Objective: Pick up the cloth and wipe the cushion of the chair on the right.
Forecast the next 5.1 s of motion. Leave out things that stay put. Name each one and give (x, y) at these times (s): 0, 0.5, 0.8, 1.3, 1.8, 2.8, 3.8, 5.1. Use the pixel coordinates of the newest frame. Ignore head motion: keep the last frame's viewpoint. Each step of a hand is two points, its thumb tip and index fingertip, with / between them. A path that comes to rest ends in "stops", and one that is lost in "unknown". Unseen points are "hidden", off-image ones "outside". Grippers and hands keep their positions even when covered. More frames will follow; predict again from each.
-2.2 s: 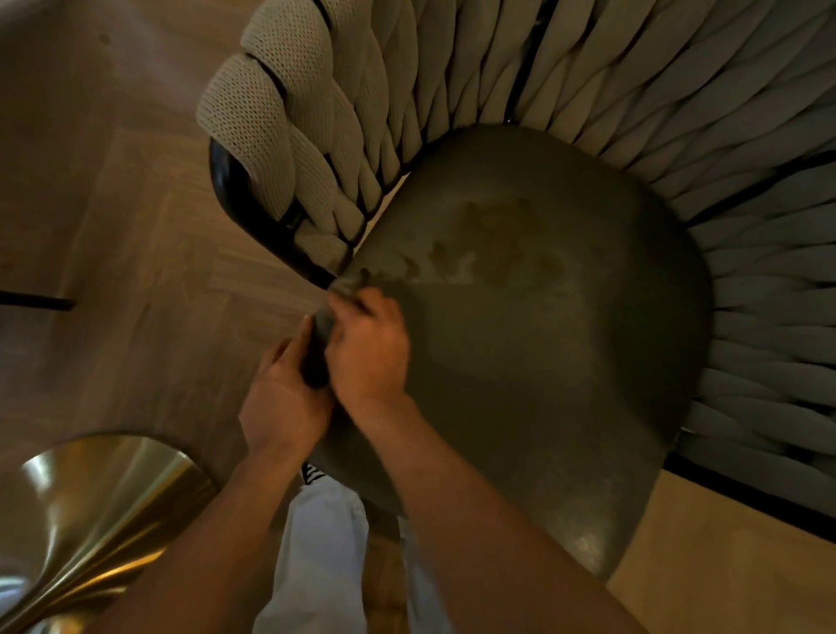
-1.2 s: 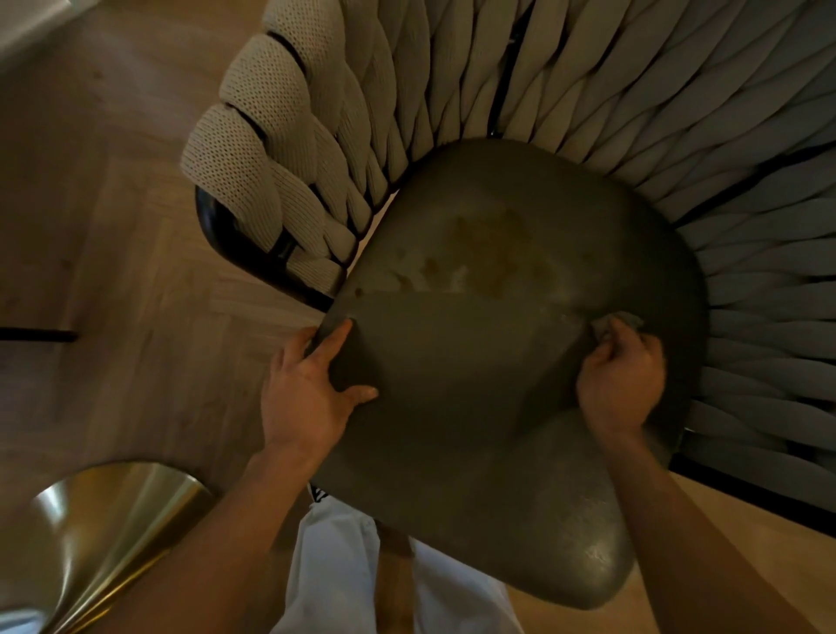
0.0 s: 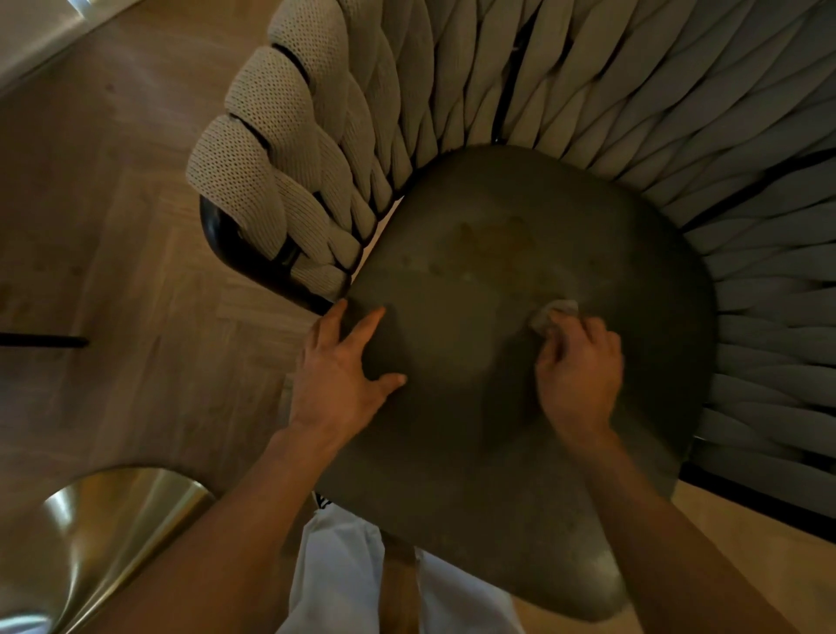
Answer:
small grey-brown cloth: (553, 315) (544, 300) (383, 254) (515, 289) (642, 321) (442, 240) (479, 242) (601, 251)
left hand: (403, 374)/(376, 300) (405, 374)/(379, 302) (402, 375)/(371, 307) (435, 354)/(418, 290) (431, 353)/(417, 286) (426, 335)/(423, 292) (439, 336)/(438, 267) (445, 312)/(433, 230)
right hand: (556, 341)/(557, 322) (535, 330)/(534, 304) (389, 291)/(376, 267) (526, 323)/(514, 293) (644, 356)/(637, 328) (458, 273)/(444, 245) (485, 275)/(474, 246) (603, 286)/(597, 258)

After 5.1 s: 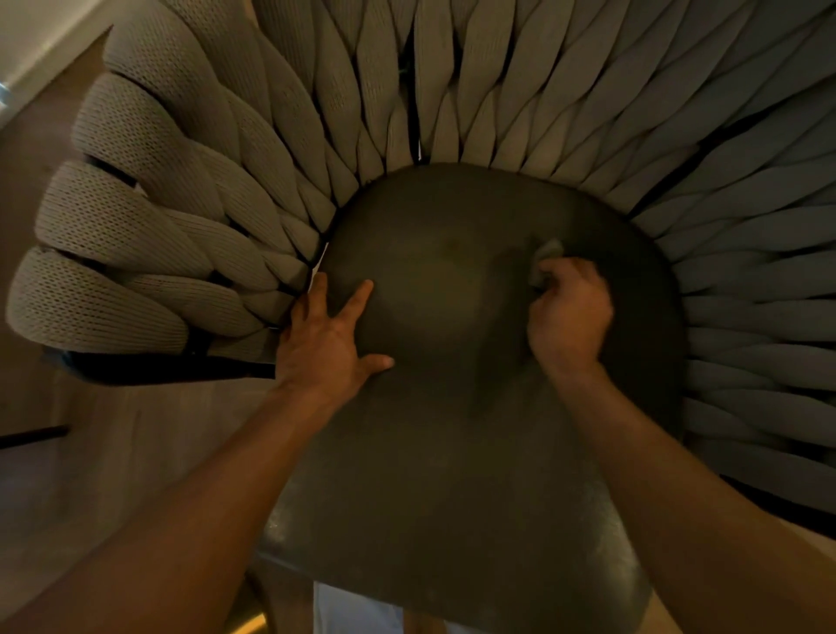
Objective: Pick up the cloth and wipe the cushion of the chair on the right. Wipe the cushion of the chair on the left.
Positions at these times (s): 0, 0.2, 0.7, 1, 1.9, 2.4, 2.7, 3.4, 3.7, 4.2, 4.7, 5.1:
small grey-brown cloth: (545, 259) (417, 250) (416, 203) (594, 208) (503, 259) (611, 322) (549, 569) (432, 399) (421, 610) outside hidden hidden
left hand: (393, 355)/(365, 272) (391, 355)/(361, 275) (397, 347)/(354, 275) (399, 351)/(355, 273) (413, 373)/(363, 294) (502, 519)/(443, 433) (503, 549)/(445, 470) (459, 613)/(451, 546) outside outside unknown
right hand: (553, 295)/(543, 266) (427, 280)/(414, 260) (434, 247)/(417, 220) (595, 242)/(588, 205) (526, 306)/(503, 269) (620, 368)/(606, 326) (574, 633)/(545, 581) (457, 441)/(429, 409) outside outside unknown

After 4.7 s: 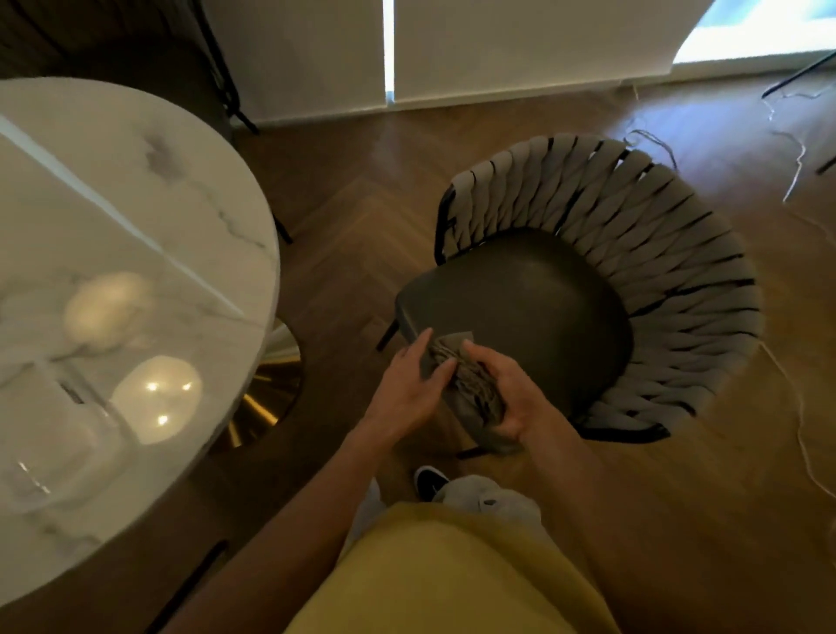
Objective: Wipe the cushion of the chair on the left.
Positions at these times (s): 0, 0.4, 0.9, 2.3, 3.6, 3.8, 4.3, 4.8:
small grey-brown cloth: (468, 376) (426, 419) (320, 593) outside outside outside outside outside
left hand: (452, 356)/(430, 324) (409, 410)/(388, 390) (310, 591)/(290, 573) outside outside outside outside outside
right hand: (459, 346)/(434, 356) (414, 393)/(401, 409) (285, 600)/(283, 606) outside outside outside outside outside

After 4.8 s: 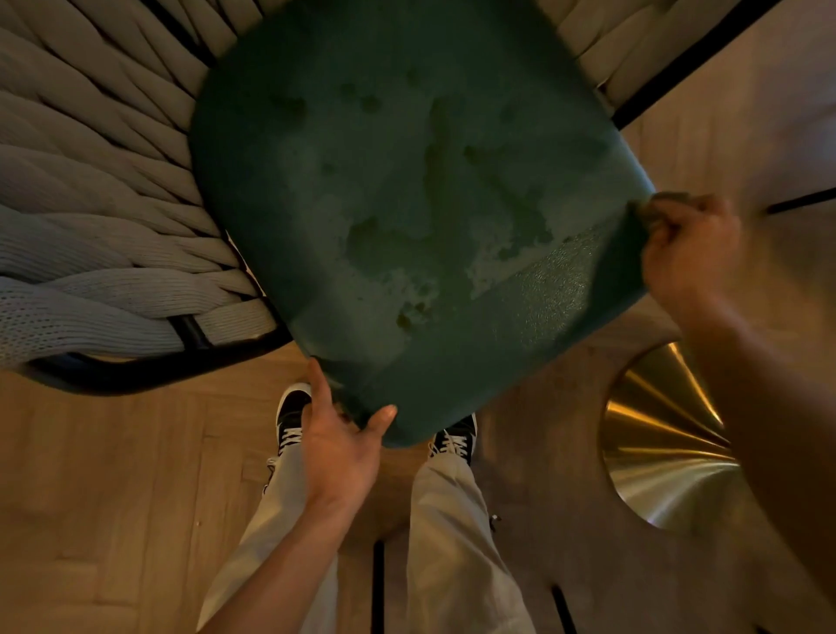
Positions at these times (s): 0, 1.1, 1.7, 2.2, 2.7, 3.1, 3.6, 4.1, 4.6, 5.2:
small grey-brown cloth: (660, 207) (375, 354) (641, 171) (393, 314) (361, 320) (602, 158) (456, 234) (307, 335) (599, 124) (370, 271)
left hand: (396, 406)/(311, 353) (389, 414)/(342, 370) (385, 406)/(346, 374) (383, 413)/(346, 386) (394, 400)/(324, 360) (398, 381)/(325, 344) (396, 383)/(325, 347) (360, 394)/(325, 367) (418, 375)/(343, 336) (420, 379)/(345, 340)
right hand: (664, 218)/(651, 202) (399, 394)/(371, 361) (641, 191)/(625, 170) (409, 347)/(382, 313) (389, 349)/(359, 326) (614, 179)/(586, 157) (476, 264)/(442, 238) (336, 364)/(305, 352) (614, 154)/(584, 132) (395, 297)/(359, 284)

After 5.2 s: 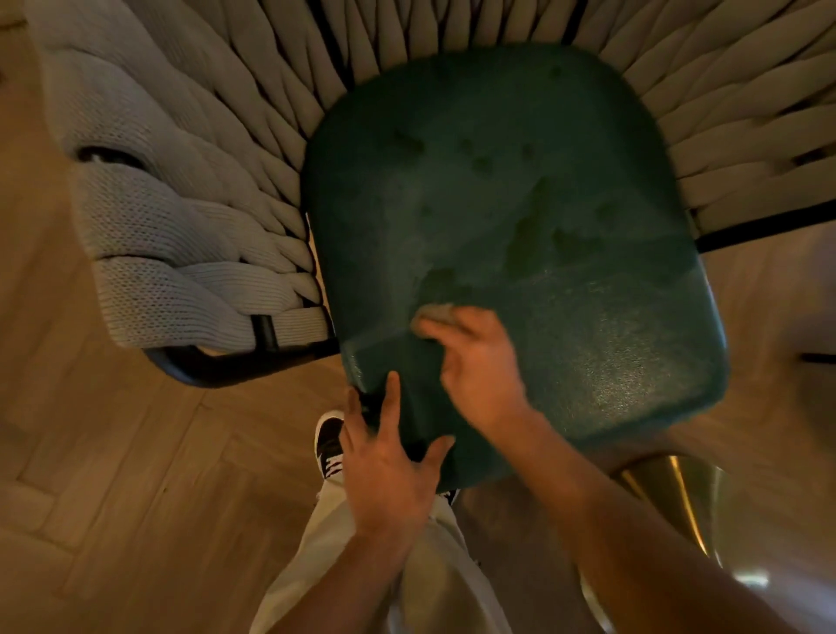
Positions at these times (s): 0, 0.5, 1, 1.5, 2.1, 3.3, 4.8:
small grey-brown cloth: (435, 318) (392, 328) (691, 220) (498, 280) (405, 300) (346, 300) (346, 273)
left hand: (451, 435)/(391, 374) (453, 439)/(389, 376) (460, 393)/(405, 338) (457, 397)/(408, 351) (427, 393)/(391, 358) (395, 398)/(386, 382) (427, 364)/(390, 326)
right hand: (452, 350)/(420, 326) (419, 357)/(390, 342) (702, 239)/(673, 218) (523, 303)/(484, 290) (434, 329)/(401, 318) (346, 326)/(332, 322) (348, 313)/(311, 295)

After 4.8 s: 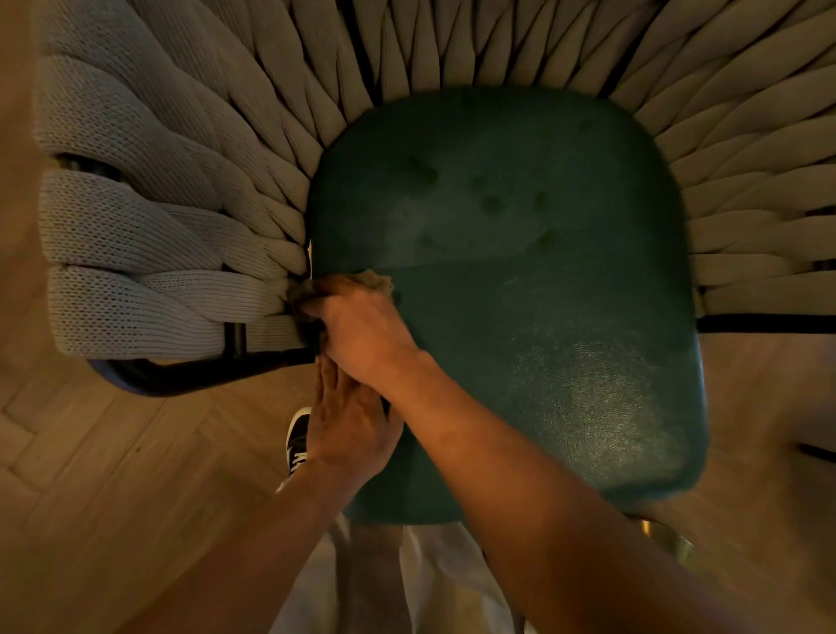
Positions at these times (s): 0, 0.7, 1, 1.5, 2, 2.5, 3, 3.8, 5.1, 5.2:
small grey-brown cloth: (334, 288) (632, 248) (624, 243) (343, 257) (500, 234) (627, 216) (373, 215) (631, 188) (540, 171) (599, 165)
left hand: (397, 393)/(371, 345) (408, 345)/(372, 284) (408, 345)/(371, 285) (392, 356)/(359, 321) (418, 343)/(378, 271) (425, 336)/(381, 259) (421, 341)/(376, 268) (415, 301)/(373, 229) (423, 290)/(379, 211) (423, 291)/(379, 211)
right hand: (327, 328)/(296, 303) (644, 289)/(622, 249) (626, 279)/(611, 243) (326, 285)/(305, 270) (524, 273)/(483, 237) (629, 252)/(621, 214) (365, 251)/(335, 226) (638, 229)/(619, 188) (562, 209)/(528, 173) (616, 207)/(584, 167)

